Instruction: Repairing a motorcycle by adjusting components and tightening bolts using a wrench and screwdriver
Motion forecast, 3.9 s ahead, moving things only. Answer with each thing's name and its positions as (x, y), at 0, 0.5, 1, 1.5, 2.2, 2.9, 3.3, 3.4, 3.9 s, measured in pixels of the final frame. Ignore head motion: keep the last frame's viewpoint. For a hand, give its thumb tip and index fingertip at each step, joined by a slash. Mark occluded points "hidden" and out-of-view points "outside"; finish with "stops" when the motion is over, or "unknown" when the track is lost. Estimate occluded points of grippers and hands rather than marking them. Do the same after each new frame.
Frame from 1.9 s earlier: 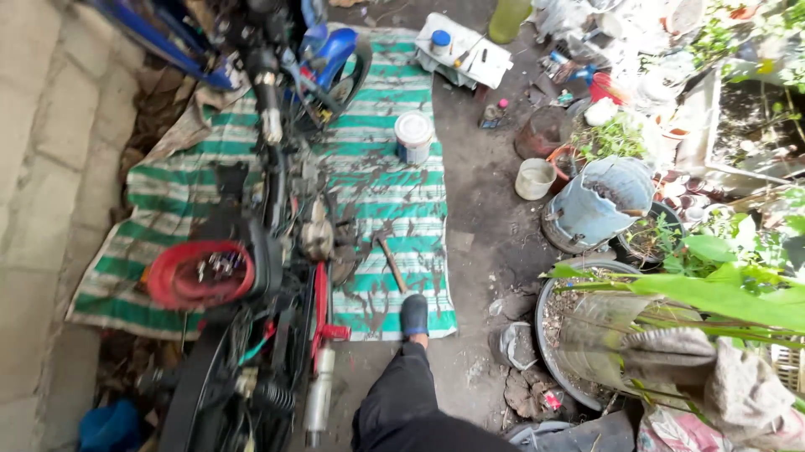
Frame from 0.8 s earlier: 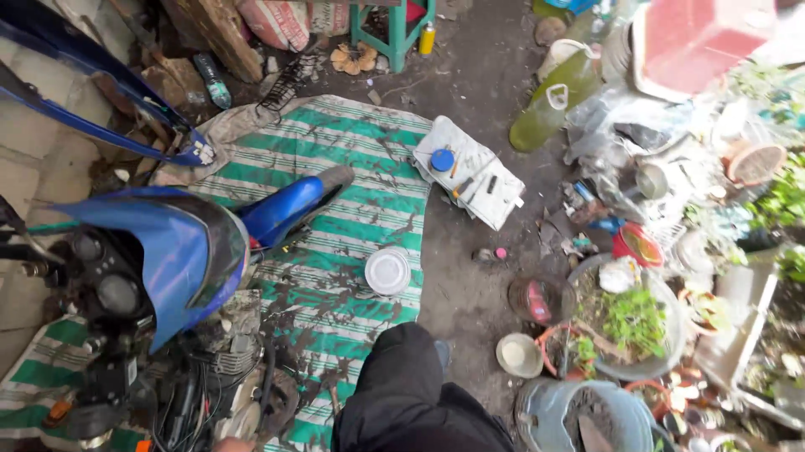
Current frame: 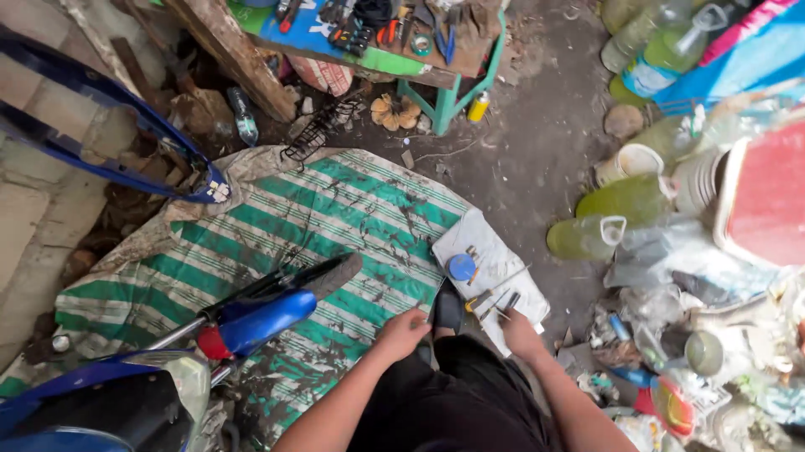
silver combination wrench: hidden hidden (359, 55) (341, 91) (361, 59) (364, 64) (384, 53) (393, 57) (475, 46)
yellow-backed piece of sandpaper: (462, 285) (453, 164) (446, 61) (432, 5) outside outside outside stops
left hand: (426, 322)/(427, 314) (414, 231)/(417, 234) (367, 36)/(373, 44) (351, 82)/(354, 100) (372, 50)/(374, 68) (375, 57)/(376, 72) (397, 49)/(396, 59) (405, 51)/(406, 59) (477, 56)/(492, 47)
right hand: (504, 327)/(504, 329) (545, 282)/(549, 294) (435, 53)/(441, 54) (434, 5)/(437, 1) outside outside (413, 69)/(411, 72) (410, 71)/(406, 74) (473, 84)/(466, 85)

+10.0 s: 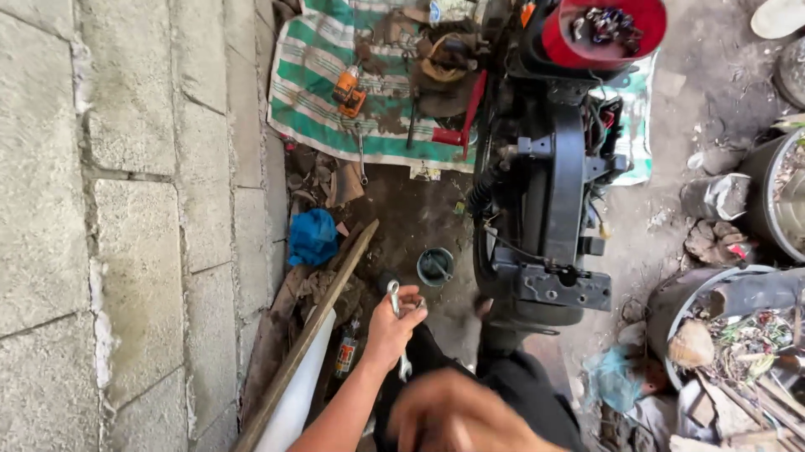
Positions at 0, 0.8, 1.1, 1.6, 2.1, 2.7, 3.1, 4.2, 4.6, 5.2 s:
silver combination wrench: (399, 329) (413, 312) (412, 262) (422, 268) (438, 327) (441, 342) (438, 342) (439, 341) (439, 331) (429, 329)
left hand: (424, 310)/(419, 292) (424, 311)/(424, 306) (422, 266)/(424, 265) (437, 263)/(436, 259) (455, 218)/(456, 217) (469, 213)/(472, 210) (472, 211)/(473, 206) (467, 214)/(471, 206) (464, 212)/(467, 204) (470, 209)/(469, 214)
right hand: (455, 426)/(401, 419) (438, 330)/(435, 316) (423, 276)/(426, 267) (417, 288)/(418, 284) (441, 341)/(433, 343) (443, 357)/(437, 357) (441, 356)/(435, 358) (441, 355)/(434, 356) (439, 342)/(435, 347) (429, 338)/(425, 344)

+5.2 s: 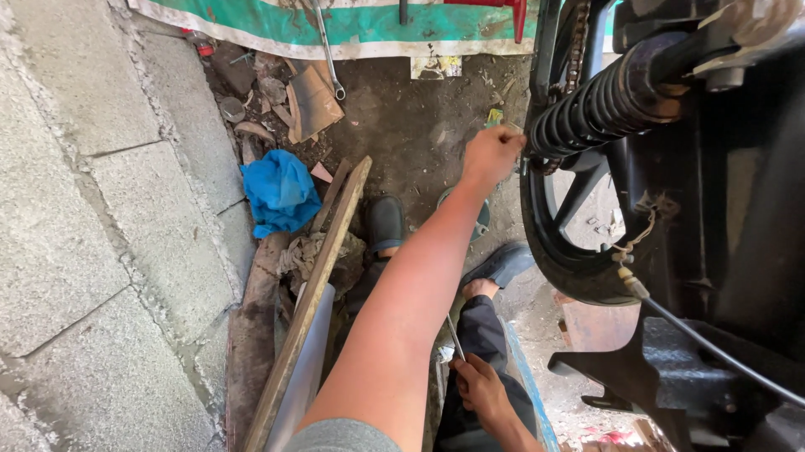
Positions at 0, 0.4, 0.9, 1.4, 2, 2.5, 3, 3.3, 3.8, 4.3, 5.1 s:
silver combination wrench: (458, 345) (454, 347) (457, 343) (459, 346) (569, 419) (706, 378) (674, 200) (664, 185) (642, 179) (753, 150) (703, 52)
left hand: (522, 137)/(521, 146) (525, 140)/(527, 140) (510, 153)/(521, 132) (525, 130)/(524, 146) (481, 265)/(471, 238) outside outside outside outside outside outside
right hand: (458, 360)/(452, 371) (454, 360)/(453, 372) (459, 360)/(454, 372) (462, 368)/(461, 380) (582, 442)/(583, 428) (716, 405)/(688, 388) (674, 217)/(654, 215) (672, 200)/(657, 188) (650, 196)/(636, 181) (762, 135)/(743, 131) (704, 51)/(693, 72)

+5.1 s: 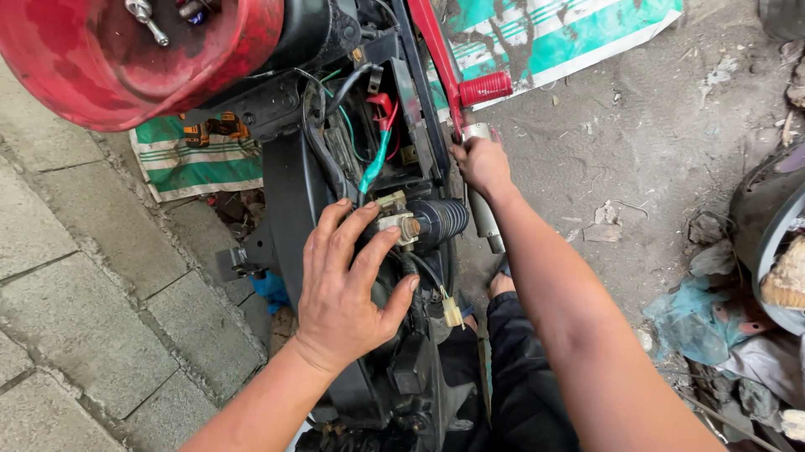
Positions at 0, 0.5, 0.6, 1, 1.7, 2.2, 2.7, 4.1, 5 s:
silver combination wrench: (458, 144) (464, 151) (460, 144) (542, 212) (486, 233) (475, 229) (473, 230) (477, 150) (472, 161)
left hand: (413, 275)/(395, 232) (412, 277)/(393, 230) (416, 275)/(395, 225) (421, 280)/(398, 222) (398, 270)/(387, 239) (396, 271)/(386, 239) (400, 266)/(386, 235) (418, 268)/(409, 234) (411, 263)/(402, 229)
right hand: (452, 147)/(464, 156) (463, 157)/(471, 161) (463, 162)/(464, 161) (519, 213)/(518, 217) (494, 262)/(489, 233) (484, 261)/(478, 232) (483, 256)/(475, 229) (477, 138)/(481, 160) (468, 166)/(471, 164)

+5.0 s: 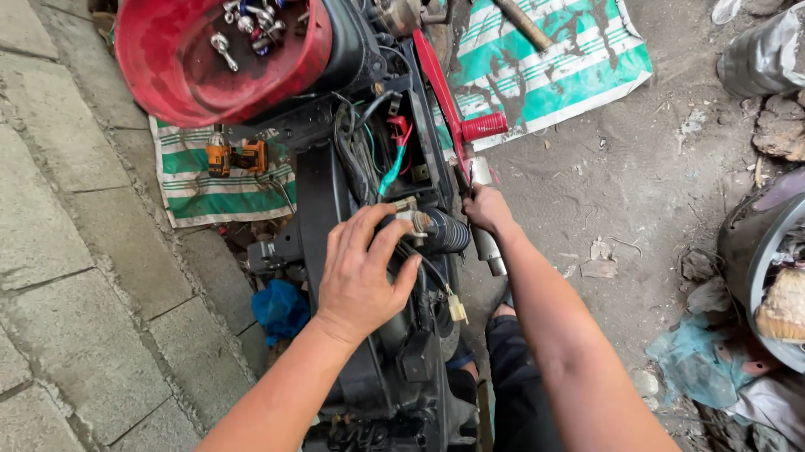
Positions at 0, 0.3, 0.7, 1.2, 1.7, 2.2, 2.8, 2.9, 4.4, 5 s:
silver combination wrench: (470, 195) (472, 206) (519, 287) (481, 250) (475, 248) (479, 253) (473, 221) (471, 196) (501, 263) (473, 252)
right hand: (467, 199)/(470, 197) (472, 207)/(474, 204) (521, 262)/(509, 253) (488, 271)/(481, 249) (474, 269)/(476, 247) (477, 270)/(484, 248) (469, 230)/(469, 206) (466, 201)/(468, 184) (492, 285)/(504, 265) (471, 271)/(472, 254)

